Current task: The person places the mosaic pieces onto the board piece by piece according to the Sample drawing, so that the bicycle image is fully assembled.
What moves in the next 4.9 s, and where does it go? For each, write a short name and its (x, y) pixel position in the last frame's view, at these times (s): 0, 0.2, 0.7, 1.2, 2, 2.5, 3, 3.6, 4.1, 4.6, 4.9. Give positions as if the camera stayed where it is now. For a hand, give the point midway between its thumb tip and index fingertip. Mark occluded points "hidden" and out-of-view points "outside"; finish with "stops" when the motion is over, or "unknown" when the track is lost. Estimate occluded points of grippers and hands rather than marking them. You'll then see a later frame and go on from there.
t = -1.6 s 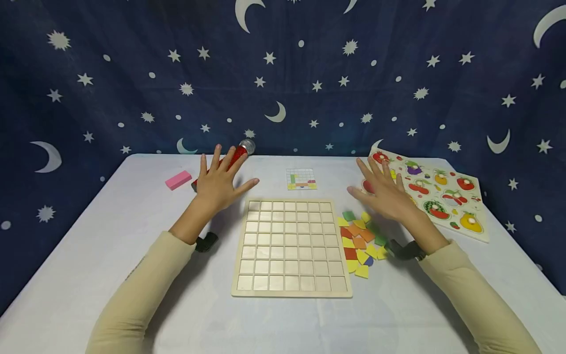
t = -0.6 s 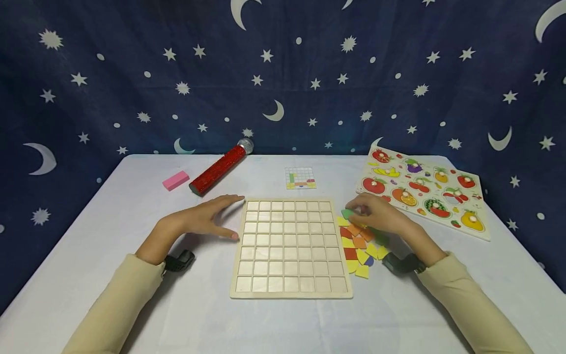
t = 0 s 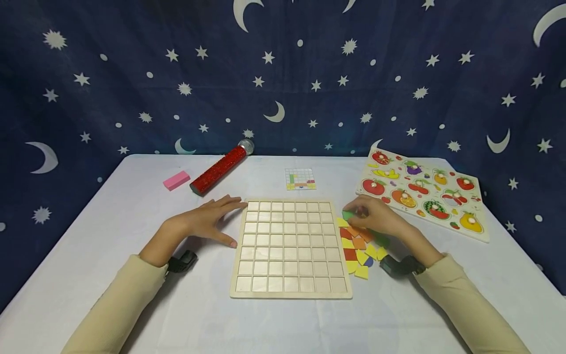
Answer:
green square tile: (348, 215) (348, 215) (350, 212) (349, 211) (320, 210) (299, 216) (278, 223) (268, 228) stops
right hand: (350, 218) (350, 218) (352, 216) (351, 214) (320, 212) (298, 220) (277, 225) (266, 231) (266, 230) (267, 231) (276, 226)

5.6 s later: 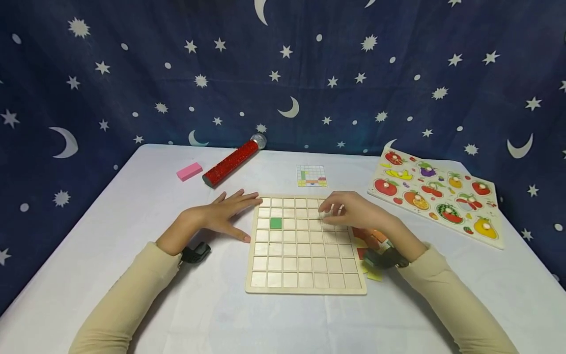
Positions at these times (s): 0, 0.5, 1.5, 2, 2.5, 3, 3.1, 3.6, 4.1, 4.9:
green square tile: hidden hidden (391, 232) (389, 229) (389, 227) (384, 222) (382, 221) (362, 220) (333, 222) (292, 230)
right hand: (324, 218) (358, 224) (394, 234) (391, 233) (391, 231) (387, 226) (384, 224) (364, 225) (333, 227) (291, 235)

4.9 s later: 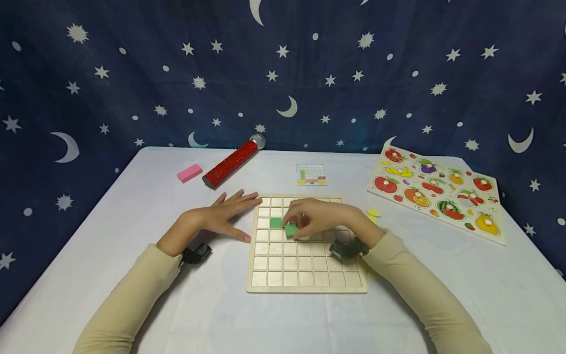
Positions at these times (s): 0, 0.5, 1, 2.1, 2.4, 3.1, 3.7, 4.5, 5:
green square tile: (291, 229) (281, 235) (278, 235) stops
green square tile: (395, 241) (395, 241) (395, 241) (395, 241) (395, 241) (395, 241) (395, 241) (393, 240) (382, 232)
right hand: (291, 235) (281, 239) (280, 238) (284, 236) (301, 233) (337, 228) (369, 227) (395, 241) (386, 232)

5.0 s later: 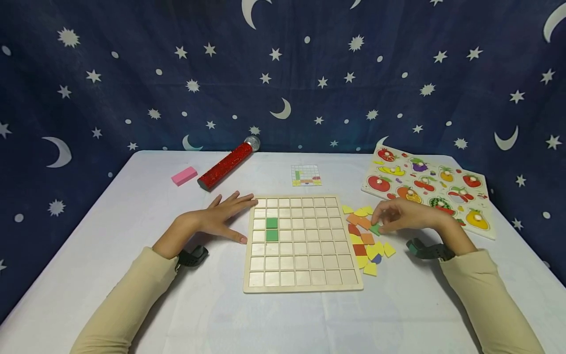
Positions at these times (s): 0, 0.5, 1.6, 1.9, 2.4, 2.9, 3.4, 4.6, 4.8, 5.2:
green square tile: (376, 229) (377, 231) (378, 230) (373, 225) (357, 224) (330, 225) (304, 230) (277, 247) (274, 248) (271, 248)
right hand: (380, 230) (381, 234) (382, 233) (376, 228) (359, 228) (332, 228) (306, 235) (279, 251) (276, 252) (273, 253)

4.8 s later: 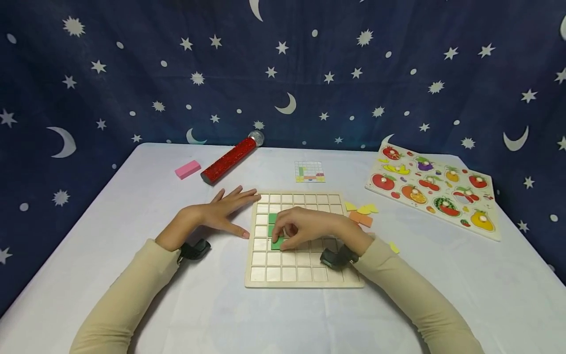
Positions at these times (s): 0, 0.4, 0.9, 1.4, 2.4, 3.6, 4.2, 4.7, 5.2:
yellow mosaic piece: (350, 206) (350, 206) hidden hidden (349, 206) (349, 201) (353, 200) (334, 206) (308, 217)
right hand: (278, 248) (275, 249) (289, 232) (316, 205) (349, 207) (350, 203) (353, 205) (336, 209) (308, 222)

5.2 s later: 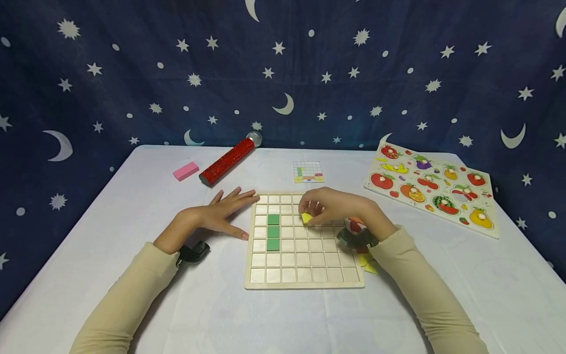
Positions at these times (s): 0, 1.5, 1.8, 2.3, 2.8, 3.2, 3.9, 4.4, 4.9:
yellow mosaic piece: (307, 217) (285, 221) stops
yellow mosaic piece: (363, 209) (363, 209) (363, 209) (363, 209) (363, 209) (363, 209) (359, 207) (353, 204) (351, 203)
right hand: (307, 222) (289, 224) (290, 225) (311, 207) (345, 198) (365, 197) (364, 210) (357, 207) (352, 207)

